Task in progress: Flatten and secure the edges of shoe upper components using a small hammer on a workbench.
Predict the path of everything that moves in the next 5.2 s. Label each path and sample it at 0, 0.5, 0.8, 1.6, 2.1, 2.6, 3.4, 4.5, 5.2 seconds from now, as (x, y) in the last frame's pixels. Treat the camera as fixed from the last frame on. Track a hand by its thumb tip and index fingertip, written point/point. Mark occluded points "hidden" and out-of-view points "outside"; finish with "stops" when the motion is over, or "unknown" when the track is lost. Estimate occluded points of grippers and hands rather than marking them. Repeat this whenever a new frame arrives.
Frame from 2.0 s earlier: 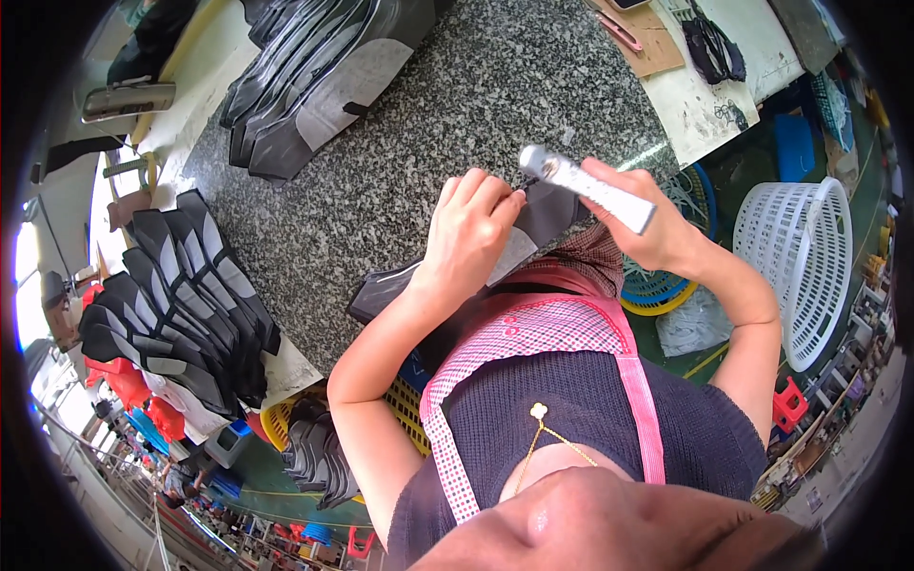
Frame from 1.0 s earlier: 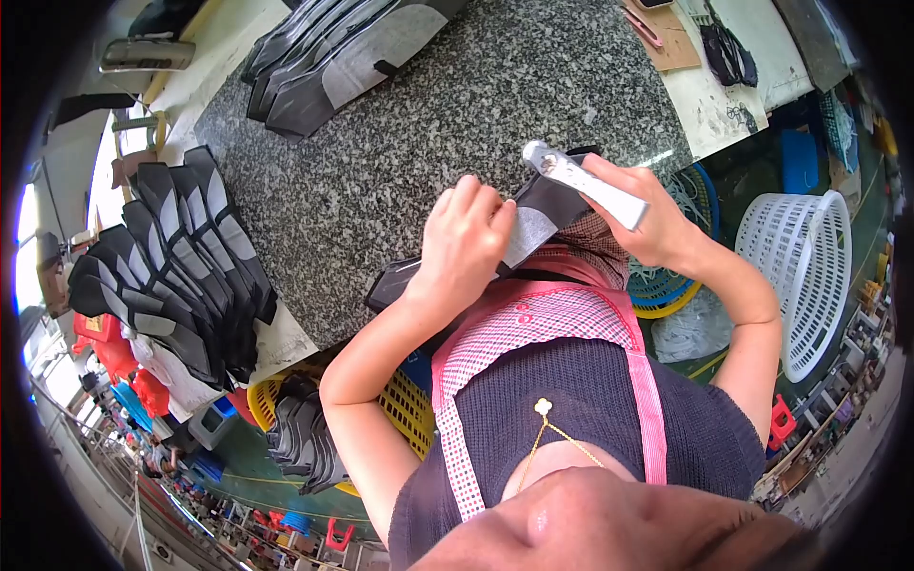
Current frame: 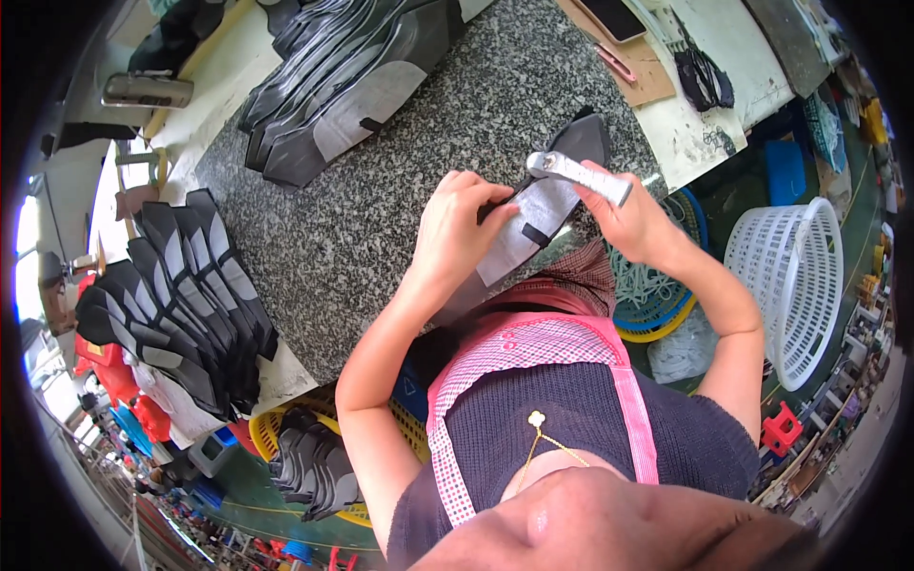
small metal hammer: (578, 174) (591, 177) (557, 185) (541, 225) (520, 280) (555, 216) (548, 215) (517, 238) (684, 82)
black and grey shoe upper: (520, 231) (524, 228) (520, 237) (525, 241) (525, 237) (535, 224) (552, 203) (545, 206) (450, 183)
left hand: (515, 207)/(510, 192) (512, 219)/(510, 212) (499, 238)/(494, 229) (484, 271)/(485, 257) (471, 286)/(469, 275) (472, 270)/(480, 253) (478, 256)/(477, 240) (480, 266)/(473, 253) (384, 236)/(387, 223)
right hand: (576, 188)/(573, 174) (583, 201)/(580, 191) (559, 208)/(554, 191) (546, 245)/(533, 227) (537, 280)/(527, 266) (559, 240)/(547, 227) (552, 241)/(545, 228) (530, 251)/(528, 238) (695, 106)/(662, 122)

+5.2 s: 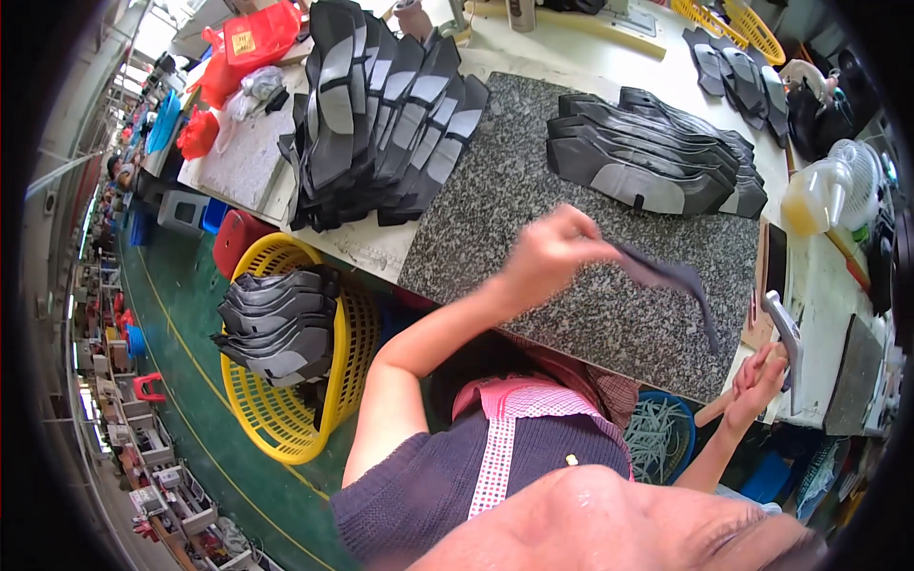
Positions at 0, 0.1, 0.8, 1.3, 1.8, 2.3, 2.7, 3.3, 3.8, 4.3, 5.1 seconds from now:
small metal hammer: (787, 340) (785, 346) (706, 164) (700, 171) (741, 277) (696, 357) (677, 362) (686, 354) (689, 358) (678, 350) (657, 358)
black and grey shoe upper: (664, 274) (604, 162) (447, 144) stops
black and grey shoe upper: (637, 186) (637, 186) (631, 179) (559, 189) (575, 333) (597, 332) (579, 337) (594, 345) (594, 344) (597, 341) (595, 351)
left hand: (587, 256)/(605, 253) (512, 193)/(520, 176) (672, 208)/(665, 179) (604, 206)/(583, 175) (637, 359)/(647, 339) (659, 341)/(662, 331) (641, 323)/(645, 318) (633, 331)/(648, 331) (631, 337)/(636, 331) (624, 340)/(635, 333) (611, 341)/(620, 337)
right hand: (783, 355)/(757, 353) (784, 358)/(758, 359) (698, 172)/(696, 184) (699, 174)/(704, 189) (744, 284)/(724, 304) (698, 366)/(685, 384) (669, 373)/(666, 363) (687, 367)/(686, 363) (678, 363)/(681, 350) (671, 362)/(672, 357) (657, 369)/(659, 363)

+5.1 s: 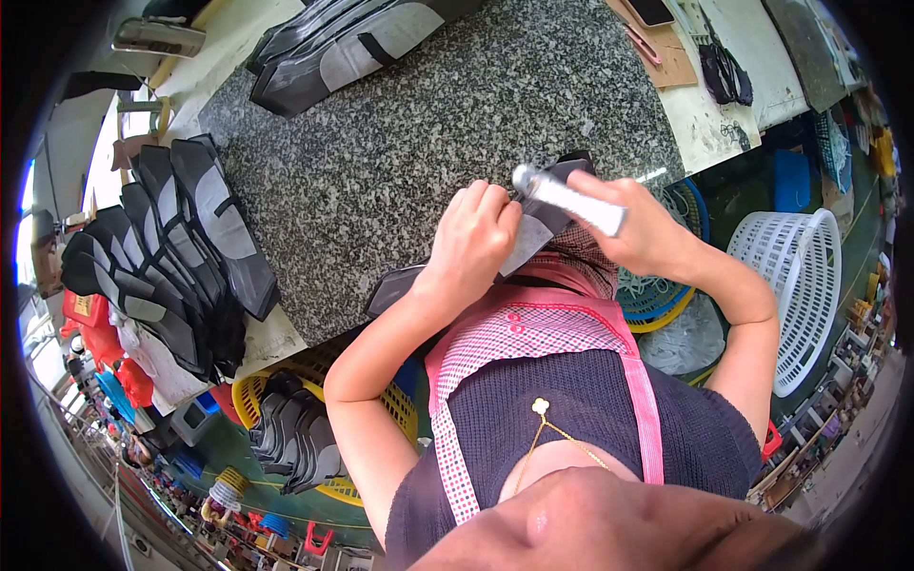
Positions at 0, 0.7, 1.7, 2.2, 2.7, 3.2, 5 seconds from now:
small metal hammer: (570, 198) (554, 207) (591, 151) (558, 162) (558, 187) (517, 252) (550, 204)
black and grey shoe upper: (497, 251) (492, 265) (532, 208) (525, 216) (526, 218) (530, 210) (576, 171)
left hand: (510, 220)/(514, 209) (486, 246)/(482, 238) (514, 201)/(512, 187) (495, 222)/(491, 205) (485, 232)/(488, 224) (470, 257)/(465, 249) (491, 230)/(481, 221)
right hand: (579, 211)/(578, 201) (565, 224)/(567, 213) (588, 156)/(582, 158) (564, 186)/(552, 174) (557, 214)/(543, 196) (532, 247)/(539, 232) (559, 228)/(558, 214)

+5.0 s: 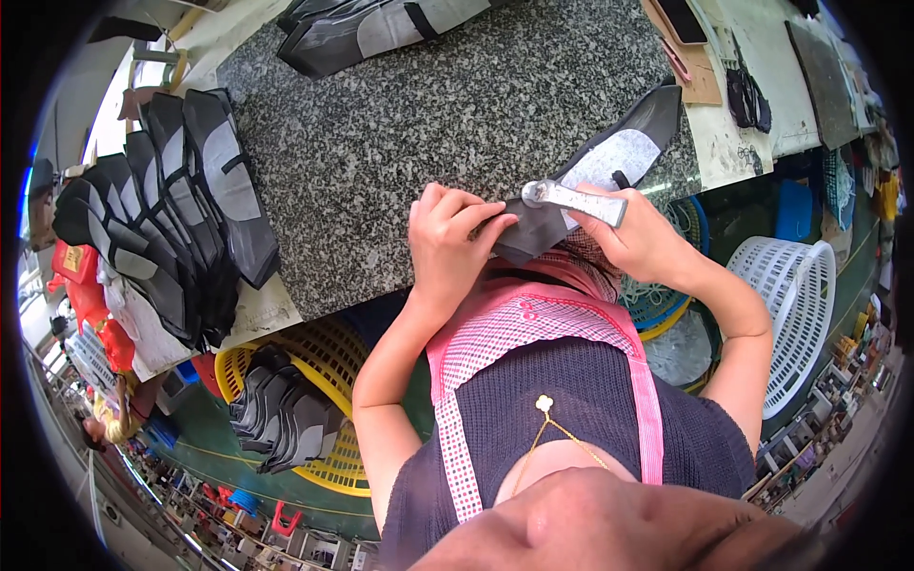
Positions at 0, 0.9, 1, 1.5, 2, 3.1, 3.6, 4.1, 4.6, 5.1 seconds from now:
small metal hammer: (574, 200) (554, 198) (567, 205) (744, 100) outside outside (630, 184) (654, 163) (618, 190) (640, 184)
black and grey shoe upper: (603, 171) (599, 171) (602, 166) (290, 64) (203, 183) stops
black and grey shoe upper: (411, 21) (411, 21) (411, 21) (411, 21) (411, 21) (456, 272) (499, 239) (498, 247) (503, 248) (507, 245)
left hand: (510, 219)/(502, 209) (544, 252)/(536, 228) (548, 251)/(538, 225) (302, 217)/(276, 184) (380, 65)/(368, 41) (496, 213)/(492, 187) (556, 189)/(559, 163) (550, 193)/(564, 178) (550, 193)/(551, 180) (543, 210)/(554, 191)
right hand: (581, 225)/(580, 211) (562, 217)/(569, 202) (560, 223)/(566, 204) (754, 122)/(724, 136) (600, 4)/(581, 20) outside (630, 196)/(617, 188) (641, 179)/(637, 180) (619, 203)/(614, 198) (622, 203)/(614, 181)

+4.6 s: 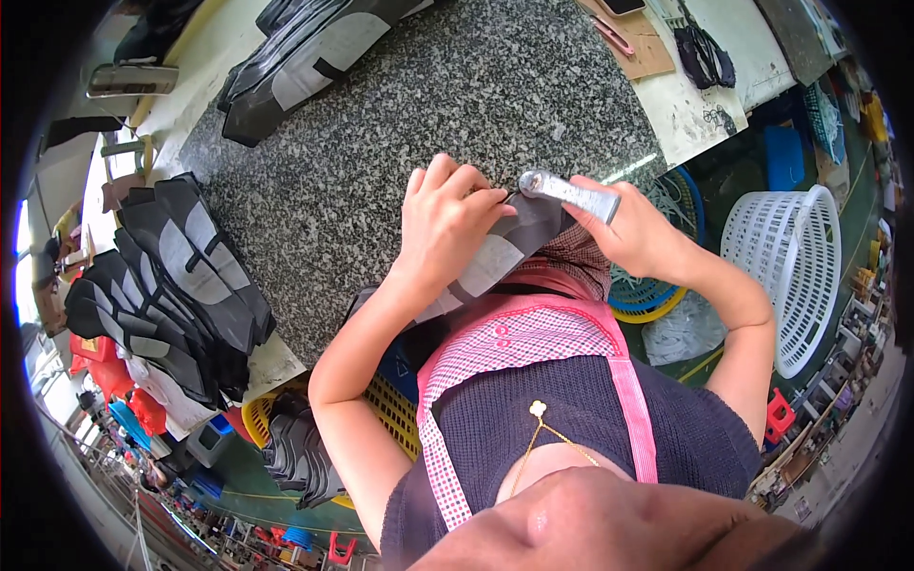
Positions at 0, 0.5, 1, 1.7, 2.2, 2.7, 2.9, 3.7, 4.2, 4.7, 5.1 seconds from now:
small metal hammer: (570, 193) (592, 181) (563, 193) (546, 222) (592, 159) (584, 152) (568, 182) (536, 186) (533, 225) (506, 266) (538, 223)
black and grey shoe upper: (464, 278) (467, 274) (471, 276) (470, 293) (491, 259) (515, 222) (518, 221) (509, 232) (508, 236) (509, 233) (518, 226)
left hand: (503, 211)/(501, 197) (500, 230)/(506, 208) (502, 232)/(500, 221) (481, 257)/(477, 248) (486, 228)/(498, 213) (500, 213)/(502, 197) (499, 224)/(506, 195) (480, 247)/(477, 229) (473, 262)/(475, 243) (455, 279)/(452, 267) (471, 266)/(474, 253)
right hand: (572, 207)/(569, 200) (576, 206)/(566, 182) (567, 216)/(571, 206) (558, 241)/(557, 225) (583, 182)/(577, 169) (579, 170)/(579, 156) (575, 197)/(568, 174) (541, 212)/(535, 197) (535, 246)/(531, 229) (522, 263)/(527, 249) (546, 243)/(542, 231)

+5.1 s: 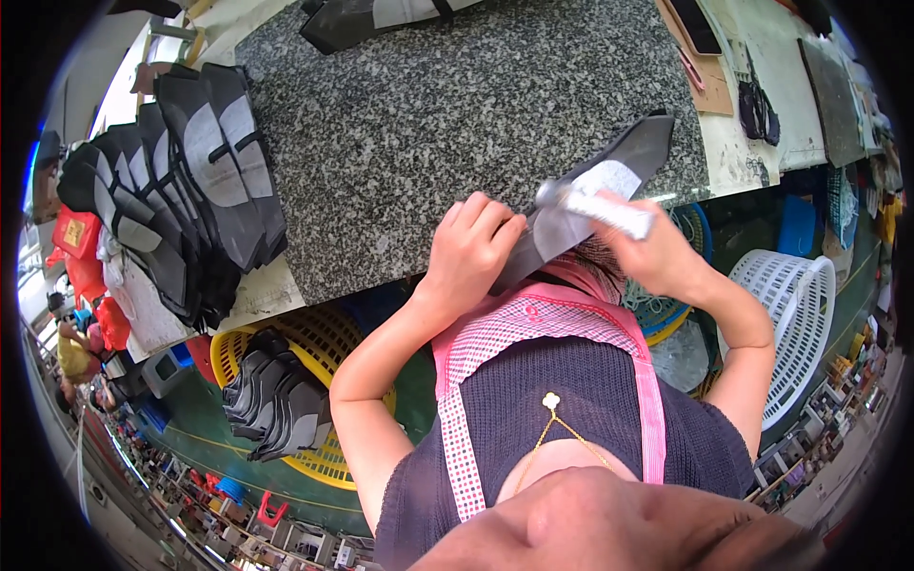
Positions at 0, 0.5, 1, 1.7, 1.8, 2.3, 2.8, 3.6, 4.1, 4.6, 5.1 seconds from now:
small metal hammer: (596, 208) (641, 184) (602, 212) (586, 227) (598, 207) (583, 211) (672, 142) outside outside (626, 79) (633, 186)
black and grey shoe upper: (578, 206) (625, 182) (624, 176) (624, 175) (623, 175) (624, 174) (590, 168) (196, 168) stops
black and grey shoe upper: (417, 10) (417, 10) (417, 10) (417, 10) (417, 10) (417, 10) (417, 10) outside (455, 59) (513, 220) (501, 227)
left hand: (514, 235)/(523, 223) (545, 211)/(549, 203) (532, 219)/(536, 202) (530, 227)/(527, 217) (529, 229)/(530, 218) (550, 251)/(552, 230) (540, 222)/(554, 188) outside (462, 77)/(455, 43) (562, 191)/(563, 174) (570, 165)/(568, 154)
right hand: (599, 229)/(596, 218) (631, 205)/(636, 192) (607, 223)/(607, 209) (595, 237)/(597, 224) (598, 230)/(601, 218) (587, 230)/(591, 213) (680, 162)/(651, 166) outside outside (620, 100)/(604, 123) (631, 198)/(623, 193)

